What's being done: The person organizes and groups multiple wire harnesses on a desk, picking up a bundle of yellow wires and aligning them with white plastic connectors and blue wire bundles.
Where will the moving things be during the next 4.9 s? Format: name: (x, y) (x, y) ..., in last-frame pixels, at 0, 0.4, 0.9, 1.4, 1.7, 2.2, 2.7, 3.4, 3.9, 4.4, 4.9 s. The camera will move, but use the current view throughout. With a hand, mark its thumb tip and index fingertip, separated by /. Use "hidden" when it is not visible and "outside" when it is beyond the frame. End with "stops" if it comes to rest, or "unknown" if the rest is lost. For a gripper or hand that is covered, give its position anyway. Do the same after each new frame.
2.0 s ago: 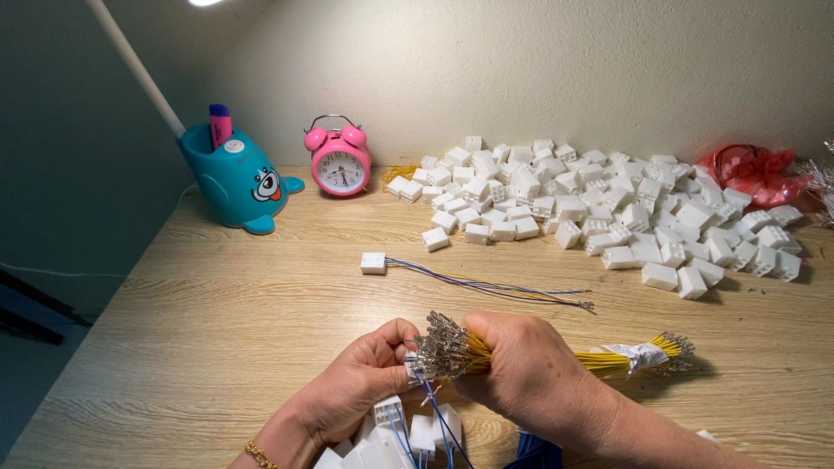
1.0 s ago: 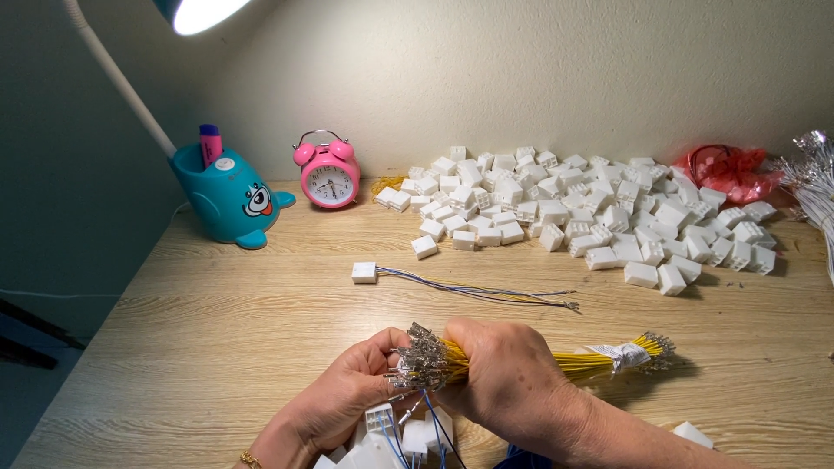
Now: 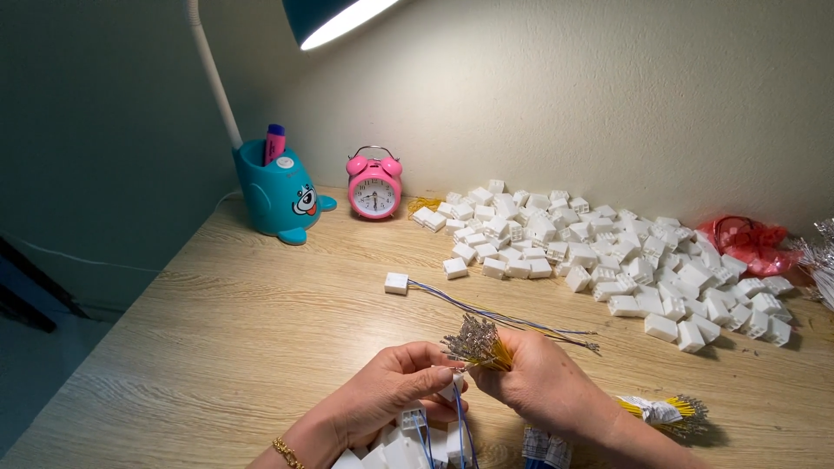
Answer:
bundle of yellow wires with metal terminals: (496, 350) (491, 362) (510, 361) (521, 301) (489, 289) (481, 281) (497, 281) (494, 290) stops
white connector with multicolored wires: (397, 283) (397, 283) (397, 283) (397, 283) (397, 283) (415, 286) (436, 296) (437, 299) stops
white connector with blue wires: (452, 384) (448, 390) (444, 377) (448, 377) (444, 367) stops
left hand: (452, 372)/(454, 375) (456, 378)/(458, 374) (443, 383)/(450, 362) (444, 384)/(453, 361) (420, 347)/(426, 320) (418, 301)/(420, 282) (435, 311)/(442, 284) (430, 301)/(442, 285) (430, 307)/(444, 292) stops
right hand: (477, 373)/(483, 379) (480, 388)/(486, 387) (500, 388)/(511, 385) (491, 317)/(518, 328) (465, 307)/(489, 311) (460, 301)/(478, 307) (475, 298)/(489, 307) (470, 305)/(482, 316) (470, 303)/(473, 311) stops

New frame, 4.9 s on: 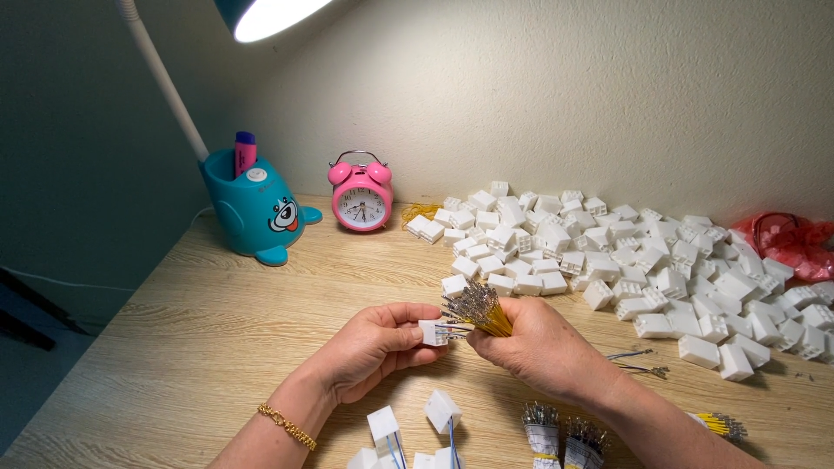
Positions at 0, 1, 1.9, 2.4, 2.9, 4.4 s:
bundle of yellow wires with metal terminals: (494, 318) (513, 325) (510, 329) (566, 346) (514, 397) (519, 441)
white connector with multicolored wires: (434, 332) (414, 324) stops
white connector with blue wires: (443, 410) (443, 410) (443, 410) (443, 410) (444, 421) (445, 460)
left hand: (423, 337)/(438, 315) (406, 332)/(415, 311) (403, 329)/(411, 311) (427, 369)/(436, 345) (444, 437)/(448, 420) outside/(447, 452)
right hand: (470, 337)/(474, 345) (496, 345)/(495, 358) (487, 346)/(484, 358) (543, 377)/(572, 384) (506, 433)/(532, 442) outside

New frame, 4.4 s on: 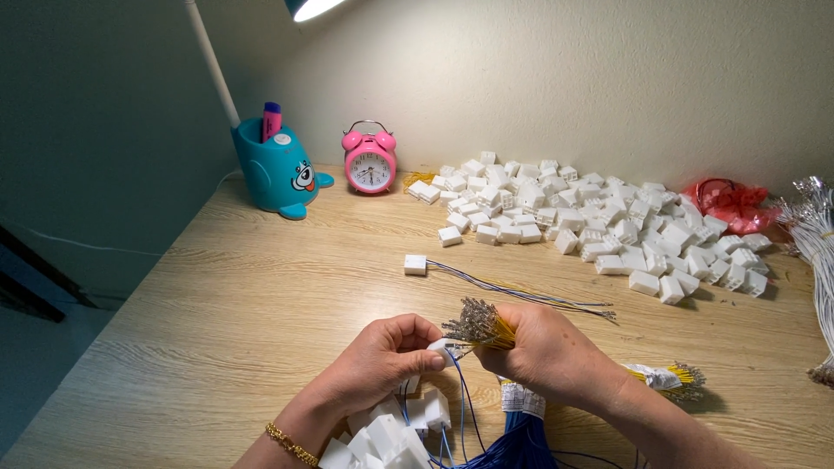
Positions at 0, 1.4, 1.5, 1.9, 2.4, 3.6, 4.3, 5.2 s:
bundle of yellow wires with metal terminals: (498, 332) (491, 337) (491, 337) (486, 342) (483, 343) (477, 346) (480, 345) (505, 324)
right hand: (486, 356)/(494, 357) (483, 361)/(493, 364) (483, 361)/(493, 363) (480, 363)/(490, 364) (481, 365)/(486, 361) (474, 365)/(478, 357) (473, 363)/(480, 358) (475, 341)/(501, 352)

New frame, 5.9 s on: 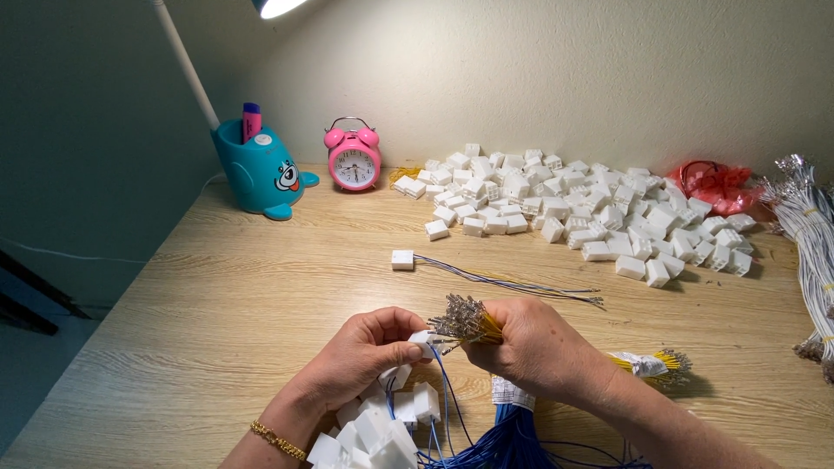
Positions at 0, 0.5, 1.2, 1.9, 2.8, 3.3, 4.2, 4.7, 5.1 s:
bundle of yellow wires with metal terminals: (485, 326) (478, 329) (468, 339) (472, 334) (489, 300) (496, 291) (467, 329) (498, 323) (502, 326)
white connector with blue wires: (424, 344) (425, 344) (423, 346) (425, 348) (428, 350) (429, 355) (444, 357) (467, 358) (449, 360)
white connector with blue wires: (425, 401) (425, 401) (425, 401) (425, 401) (425, 401) (425, 401) (425, 401) (433, 407) (437, 383)
left hand: (424, 352)/(426, 339) (426, 354)/(424, 340) (425, 355)/(432, 336) (427, 361)/(432, 340) (428, 359)/(430, 346) (428, 359)/(440, 339) (433, 348)/(433, 322) (436, 422)/(449, 397) (440, 401)/(453, 390)
right hand: (471, 346)/(491, 352) (468, 351)/(481, 352) (462, 356)/(469, 353) (462, 355)/(469, 356) (461, 323)/(485, 331) (463, 314)/(481, 326) (446, 355)/(453, 354) (471, 346)/(479, 353) (472, 349)/(487, 358)

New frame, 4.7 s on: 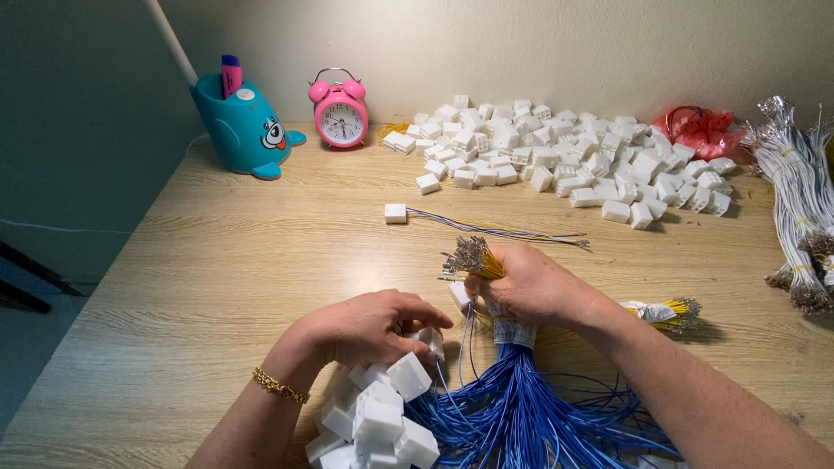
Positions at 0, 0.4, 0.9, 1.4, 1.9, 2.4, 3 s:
bundle of yellow wires with metal terminals: (489, 264) (493, 265) (496, 274) (491, 282) (494, 281) stops
white connector with blue wires: (430, 343) (433, 319) (422, 307) (420, 309) (429, 313) (427, 317) (425, 310)
left hand: (433, 353)/(444, 333) (436, 334)/(448, 324) (431, 312)/(440, 304) (439, 315)/(437, 315) (439, 315)/(442, 309) (425, 324)/(436, 297) (424, 328)/(425, 287)
right hand: (464, 287)/(472, 293) (464, 288)/(479, 295) (466, 301)/(484, 302) (458, 306)/(471, 311) (464, 304)/(487, 309) (473, 307)/(490, 310) (474, 309)/(497, 314)

